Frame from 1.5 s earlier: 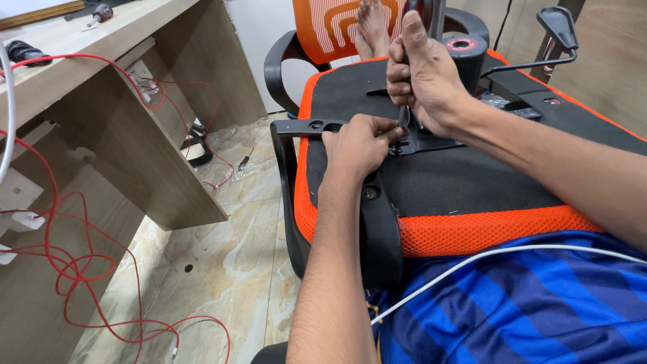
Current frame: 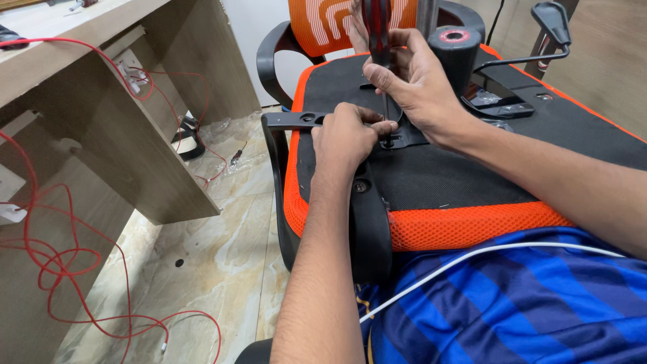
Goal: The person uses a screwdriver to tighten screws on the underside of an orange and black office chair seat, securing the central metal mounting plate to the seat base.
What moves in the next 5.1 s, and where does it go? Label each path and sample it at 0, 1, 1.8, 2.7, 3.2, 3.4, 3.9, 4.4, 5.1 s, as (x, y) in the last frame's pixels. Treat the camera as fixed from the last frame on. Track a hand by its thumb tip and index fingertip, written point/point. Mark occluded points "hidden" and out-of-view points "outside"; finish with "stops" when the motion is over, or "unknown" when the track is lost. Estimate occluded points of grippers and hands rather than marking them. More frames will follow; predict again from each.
right hand: (374, 65)/(380, 40) (385, 62)/(371, 47) (377, 63)/(369, 51) (376, 65)/(373, 48) (375, 69)/(367, 60) (376, 60)/(369, 58) (373, 59)/(368, 51) (374, 59)/(369, 48) (379, 58)/(374, 45)

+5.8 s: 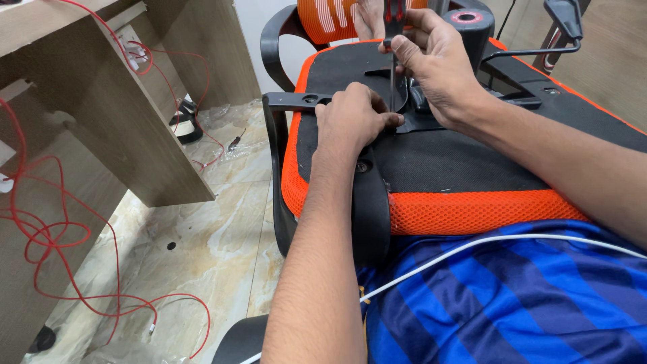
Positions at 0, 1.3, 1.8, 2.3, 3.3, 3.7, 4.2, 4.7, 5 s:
left hand: (403, 122)/(386, 115) (400, 111)/(389, 110) (400, 104)/(392, 105) (399, 104)/(394, 103) (399, 107)/(393, 105) (398, 112)/(391, 111) (398, 115)/(391, 113) (399, 120)/(389, 116) (403, 123)/(386, 118)
right hand: (395, 39)/(391, 23) (389, 44)/(386, 29) (392, 39)/(384, 32) (394, 36)/(387, 33) (399, 38)/(390, 29) (391, 54)/(390, 28) (401, 35)/(383, 38) (403, 35)/(388, 43) (389, 44)/(391, 34)

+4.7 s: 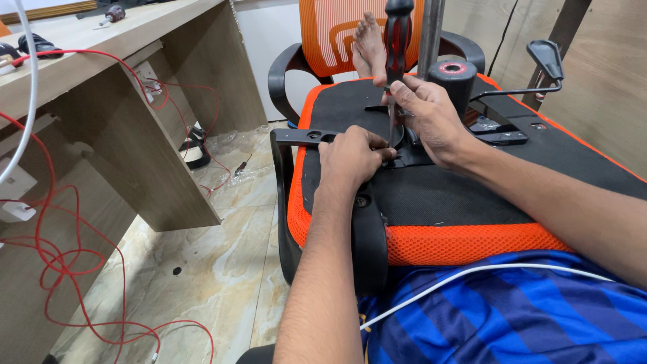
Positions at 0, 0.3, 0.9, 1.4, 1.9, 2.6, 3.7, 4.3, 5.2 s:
left hand: (396, 155)/(386, 150) (399, 158)/(384, 152) (398, 151)/(387, 145) (397, 146)/(389, 144) stops
right hand: (396, 83)/(383, 87) (384, 91)/(386, 81) (387, 89)/(382, 86) (386, 87)/(381, 80) (393, 82)/(389, 68) (385, 87)/(385, 73) (390, 82)/(379, 79) (389, 81)/(386, 63) (383, 82)/(376, 77)

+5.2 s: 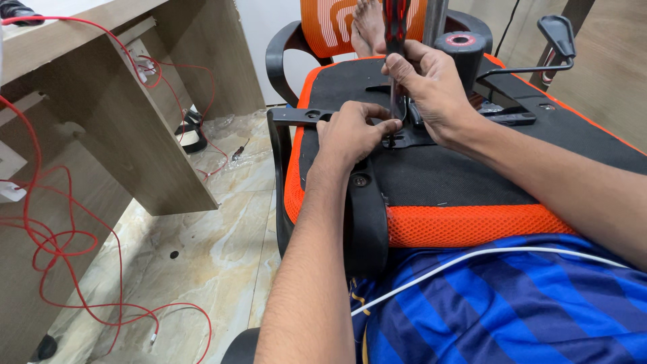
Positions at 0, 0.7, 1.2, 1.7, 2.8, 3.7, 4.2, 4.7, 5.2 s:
left hand: (401, 127)/(390, 125) (400, 124)/(389, 121) (399, 125)/(388, 124) (400, 128)/(387, 124) (399, 125)/(389, 121) (396, 125)/(382, 118) (402, 114)/(391, 112) (406, 118)/(388, 116) (403, 114)/(389, 112)
right hand: (388, 57)/(380, 53) (381, 65)/(377, 61) (390, 59)/(388, 46) (383, 67)/(375, 59) (394, 51)/(384, 61) (385, 60)/(379, 60) (395, 55)/(395, 49) (390, 54)/(390, 38) (385, 59)/(385, 51)

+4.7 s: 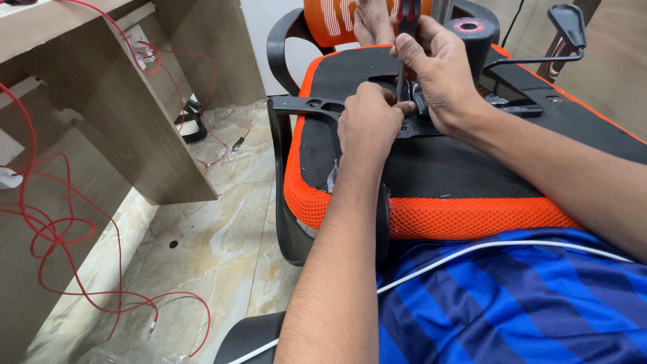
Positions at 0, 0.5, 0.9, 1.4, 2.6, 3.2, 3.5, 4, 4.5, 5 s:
left hand: (414, 107)/(395, 105) (410, 102)/(396, 101) (409, 95)/(400, 92) (408, 89)/(402, 88) (406, 95)/(402, 93) (407, 97)/(401, 93) (408, 100)/(398, 98) (410, 105)/(397, 102) (405, 101)/(400, 99) (403, 95)/(400, 101)
right hand: (399, 39)/(399, 23) (394, 44)/(393, 37) (404, 34)/(401, 25) (402, 38)/(390, 43) (402, 42)/(399, 25) (403, 40)/(396, 31) (396, 45)/(390, 37) (398, 41)/(393, 44) (402, 40)/(403, 23) (404, 38)/(395, 20)

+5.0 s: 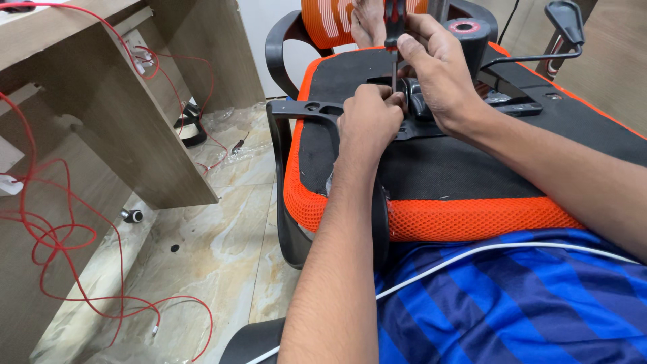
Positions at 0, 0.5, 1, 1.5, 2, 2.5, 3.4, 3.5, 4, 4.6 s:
red and black screwdriver: (394, 35) (393, 36) (399, 35) (395, 36) (400, 42) (385, 30) (405, 14) (418, 15) (422, 17) (489, 31)
left hand: (400, 96)/(398, 102) (402, 97)/(396, 99) (407, 101)/(395, 102) (413, 101)/(395, 103) (384, 80)/(385, 90) (380, 72)/(389, 86) (408, 56)/(404, 58) (411, 61)/(408, 65) (414, 68)/(417, 70) (485, 78)/(485, 89)
right hand: (398, 40)/(389, 21) (392, 48)/(379, 39) (400, 34)/(385, 45) (398, 35)/(386, 30) (386, 99)/(368, 91) (372, 125)/(364, 114) (441, 129)/(434, 114) (473, 122)/(467, 110) (479, 108)/(481, 93) (515, 119)/(512, 113)

